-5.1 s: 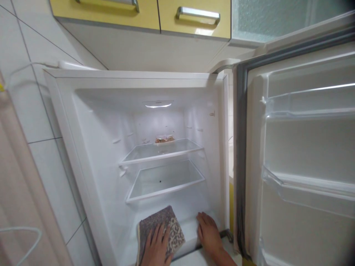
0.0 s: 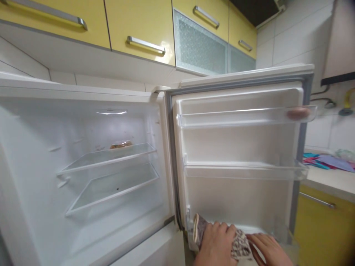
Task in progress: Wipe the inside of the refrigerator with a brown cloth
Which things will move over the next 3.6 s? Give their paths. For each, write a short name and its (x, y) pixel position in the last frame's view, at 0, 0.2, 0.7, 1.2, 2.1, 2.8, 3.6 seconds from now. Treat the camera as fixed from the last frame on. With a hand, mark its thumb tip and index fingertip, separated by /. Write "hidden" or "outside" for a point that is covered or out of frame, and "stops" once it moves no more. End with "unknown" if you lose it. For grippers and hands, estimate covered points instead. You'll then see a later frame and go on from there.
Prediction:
brown patterned cloth: (221, 238) (213, 238) (212, 240) (272, 256) (207, 238) (271, 245) (208, 233)
white refrigerator door: (236, 166) (236, 166) (236, 166) (236, 166) (229, 164) (223, 164) (222, 164)
left hand: (240, 261)/(234, 229) (224, 251)/(217, 225) (214, 254)/(217, 233) outside/(268, 247) (204, 241)/(206, 231) (268, 259)/(263, 249) (207, 239)/(207, 233)

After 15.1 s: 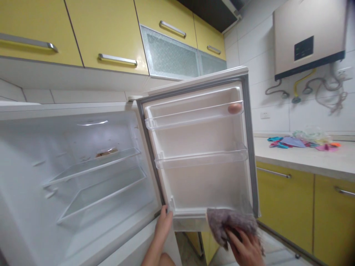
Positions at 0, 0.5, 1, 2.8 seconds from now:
brown patterned cloth: (232, 226) (177, 227) (212, 221) (189, 217)
left hand: (173, 208)/(171, 208) (169, 212)/(170, 216) (170, 213)/(170, 215) (166, 206)/(171, 216)
right hand: (233, 239)/(226, 230) (171, 247)/(171, 243) (215, 234)/(211, 227) (170, 223)/(170, 215)

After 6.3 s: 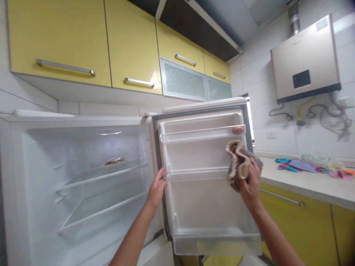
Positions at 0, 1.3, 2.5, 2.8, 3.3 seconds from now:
brown patterned cloth: (242, 166) (232, 174) (211, 176) (236, 172) (193, 172)
left hand: (165, 180)/(163, 169) (167, 184)/(172, 170) (166, 176)/(170, 176) stops
right hand: (240, 174)/(238, 165) (228, 173)/(223, 163) (205, 175)/(200, 169) (229, 164)/(228, 161) (187, 171)/(187, 170)

